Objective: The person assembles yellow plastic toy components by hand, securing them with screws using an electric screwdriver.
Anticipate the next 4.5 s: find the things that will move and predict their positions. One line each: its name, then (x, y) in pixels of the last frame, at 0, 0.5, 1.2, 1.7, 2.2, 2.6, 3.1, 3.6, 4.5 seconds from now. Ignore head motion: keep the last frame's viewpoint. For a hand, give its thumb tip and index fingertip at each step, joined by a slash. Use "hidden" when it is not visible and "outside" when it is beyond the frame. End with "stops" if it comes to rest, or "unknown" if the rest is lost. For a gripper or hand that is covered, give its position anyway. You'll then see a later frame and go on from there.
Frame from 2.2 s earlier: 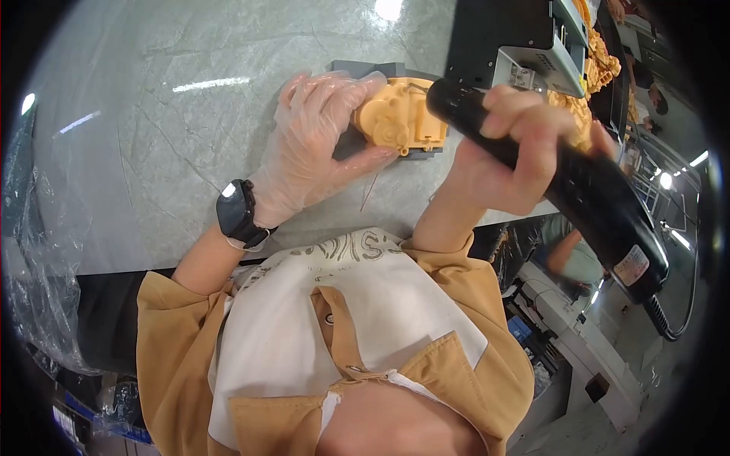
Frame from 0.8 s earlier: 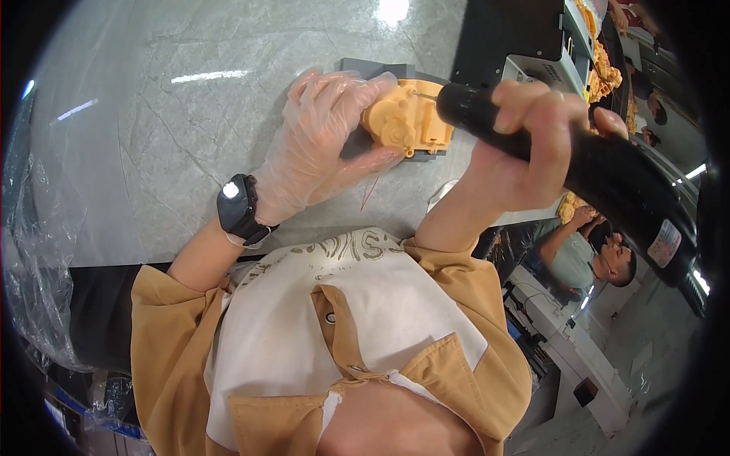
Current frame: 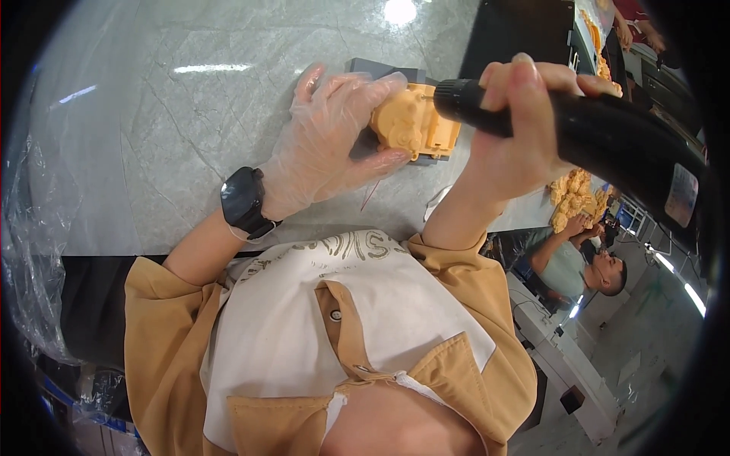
black electric screwdriver: (582, 130) (593, 256) (561, 219) (553, 232) (548, 224) (546, 219) (541, 221) (542, 221) (590, 220)
yellow plastic toy housing: hidden outside outside outside (411, 129) (388, 152) (446, 111) (406, 121) (419, 112)
left hand: (393, 152)/(397, 88) (411, 98)/(407, 31) unknown
right hand: (521, 65)/(591, 67) (612, 253)/(620, 239) (583, 232)/(594, 193) (571, 241)/(580, 207) (564, 234)/(577, 193) (561, 227)/(573, 185) (559, 230)/(570, 191) (562, 226)/(572, 191) (608, 206)/(624, 209)

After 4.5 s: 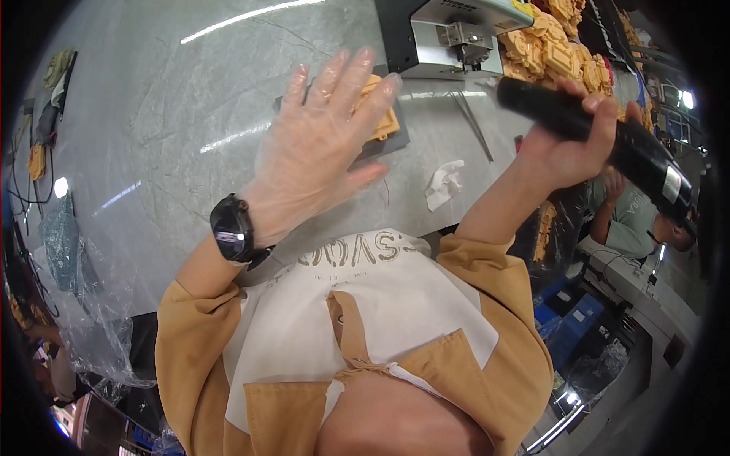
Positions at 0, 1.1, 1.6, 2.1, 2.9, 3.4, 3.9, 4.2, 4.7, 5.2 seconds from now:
black electric screwdriver: (598, 136) (532, 162) (522, 143) (516, 132) (488, 134) (471, 138) (461, 133) (466, 148) (480, 143) (608, 143)
left hand: (375, 166)/(398, 81) (346, 161)/(334, 95) (349, 154)/(377, 117) (347, 148)/(378, 115) (353, 163)/(371, 109) (354, 151)/(371, 111) (346, 157)/(368, 105) (336, 161)/(311, 63) (336, 134)/(320, 79) (332, 138)/(325, 87)
right hand: (606, 105)/(633, 102) (510, 143)/(565, 77) (495, 122)/(539, 52) (469, 108)/(513, 44) (442, 99)/(470, 61) (441, 115)/(449, 68) (426, 111)/(439, 56) (436, 116)/(453, 109) (462, 129)/(506, 60) (630, 126)/(624, 129)

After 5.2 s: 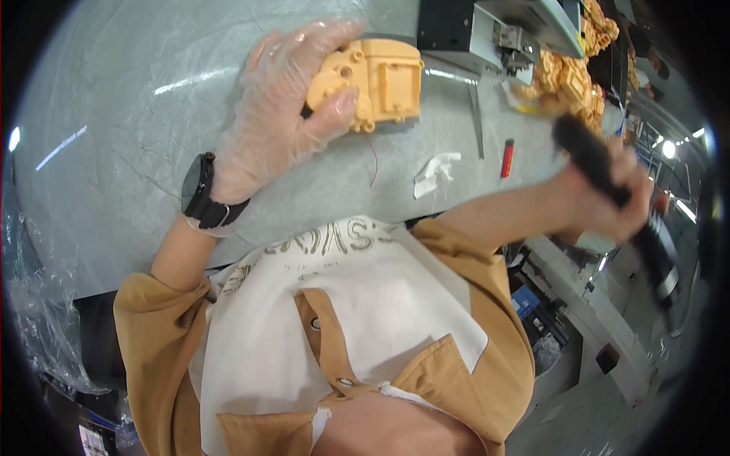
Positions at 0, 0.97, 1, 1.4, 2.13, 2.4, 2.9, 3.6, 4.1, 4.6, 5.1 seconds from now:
black electric screwdriver: (622, 196) (547, 238) (545, 235) (526, 205) (511, 214) (494, 226) (451, 232) (519, 223) (630, 146) (627, 156) (582, 77)
left hand: (348, 103)/(357, 40) (351, 88)/(363, 35) (352, 89)/(365, 37) (360, 88)/(378, 40) (347, 75)/(367, 37) (348, 73)/(369, 39) (348, 71)/(375, 42) (341, 75)/(355, 25) (343, 93)/(355, 33) (345, 97)/(346, 27) (345, 105)/(339, 25)
right hand: (645, 193)/(639, 192) (547, 219)/(652, 188) (546, 213)/(652, 173) (505, 166)/(611, 97) (483, 170)/(583, 119) (487, 218)/(587, 156) (416, 246)/(485, 160) (465, 185)/(594, 136) (618, 89)/(642, 104) (627, 127)/(663, 116) unknown

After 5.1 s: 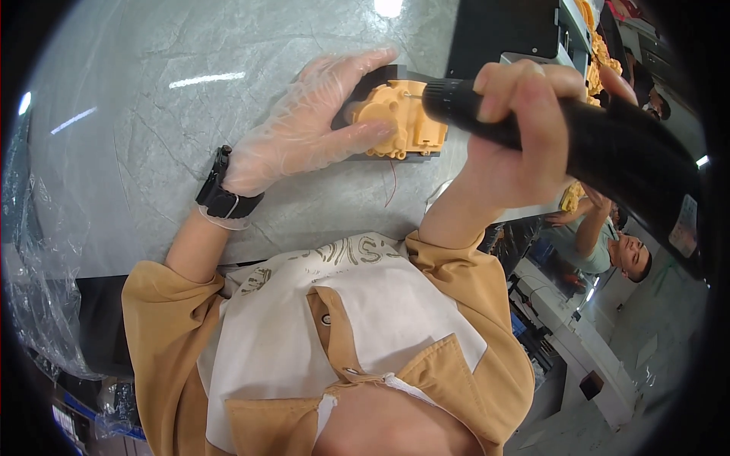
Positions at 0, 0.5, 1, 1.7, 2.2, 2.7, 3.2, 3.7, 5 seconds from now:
black electric screwdriver: (576, 137) (570, 121) (570, 117) (605, 282) (559, 224) (556, 205) (544, 215) stops
yellow plastic toy housing: (400, 119) (400, 119) (400, 119) (369, 108) (41, 268) (45, 247) stops
yellow plastic toy housing: hidden hidden hidden outside outside outside outside (466, 136) (429, 108)
left hand: (386, 130)/(387, 59) (389, 129)/(392, 58) (388, 129)/(394, 60) (381, 123)/(373, 73) outside outside outside (370, 126)/(433, 71) (406, 110)/(413, 81)
right hand: (540, 94)/(623, 72) (510, 57)/(596, 36) (523, 70)/(596, 44) (597, 264)/(634, 247) (564, 214)/(578, 196) (562, 192)/(576, 178) (553, 204)/(565, 191) (554, 201)/(567, 184) (548, 200)/(563, 184)

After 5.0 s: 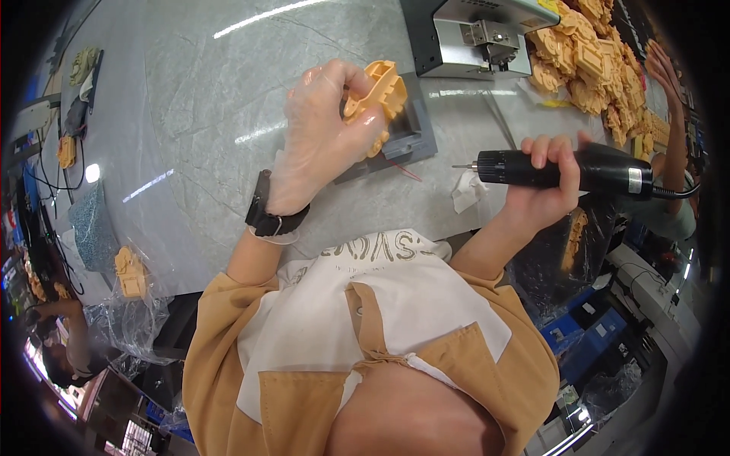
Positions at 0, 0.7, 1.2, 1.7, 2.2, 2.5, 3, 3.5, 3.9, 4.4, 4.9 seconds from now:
black electric screwdriver: (566, 171) (568, 173) (614, 159) (604, 60) (555, 200) (531, 179) (502, 173) (629, 124) (590, 176) (505, 177) (475, 157)
yellow plastic toy housing: (375, 105) (383, 137) stops
left hand: (367, 115)/(362, 86) (362, 134)/(377, 86) (388, 171)/(404, 98) (391, 169)/(393, 95) (382, 169)/(375, 96) (380, 172)/(372, 98) (381, 166)/(371, 96) (379, 173)/(367, 98) (379, 170)/(366, 95) (383, 183)/(377, 121) (381, 178)/(378, 118)
right hand: (568, 154)/(583, 128) (570, 154)/(584, 130) (612, 130)/(627, 116) (612, 32)/(611, 14) (524, 171)/(610, 112) (471, 144)/(558, 96) (456, 145)/(516, 85) (616, 91)/(617, 77) (567, 133)/(626, 104) (489, 167)/(555, 85) (436, 141)/(479, 62)

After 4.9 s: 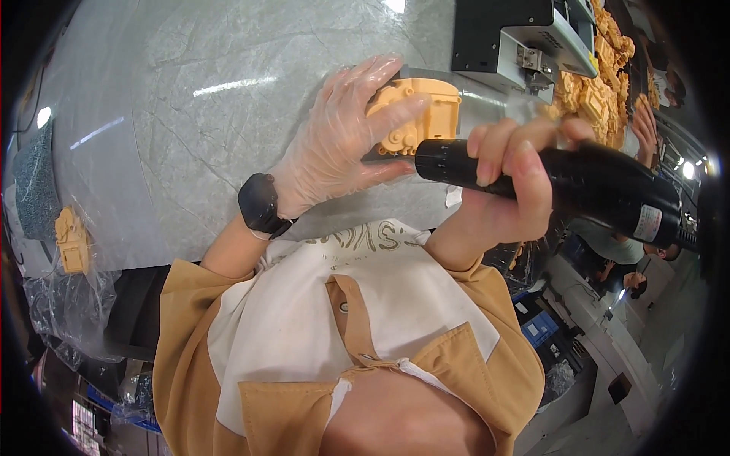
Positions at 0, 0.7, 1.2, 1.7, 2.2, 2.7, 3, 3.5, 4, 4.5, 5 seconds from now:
black electric screwdriver: (553, 182) (549, 213) (518, 226) (525, 237) (631, 135) (616, 199) (632, 140) (636, 171) (614, 108) (645, 125) (628, 194)
left hand: (397, 161)/(428, 104) (390, 154)/(428, 99) (398, 154)/(428, 99) (399, 153)/(425, 101) (402, 152)/(429, 94) (404, 157)/(425, 90) (404, 156)/(413, 79) (405, 155)/(405, 77) stops
right hand: (533, 160)/(574, 109) (509, 180)/(581, 144) (472, 196)/(563, 156) (433, 190)/(536, 168) (618, 93)/(645, 109) (624, 164)/(660, 164) (625, 96)/(643, 107) (634, 130)/(662, 147) (590, 78)/(618, 82) (625, 77)/(643, 88) (611, 133)/(640, 140)

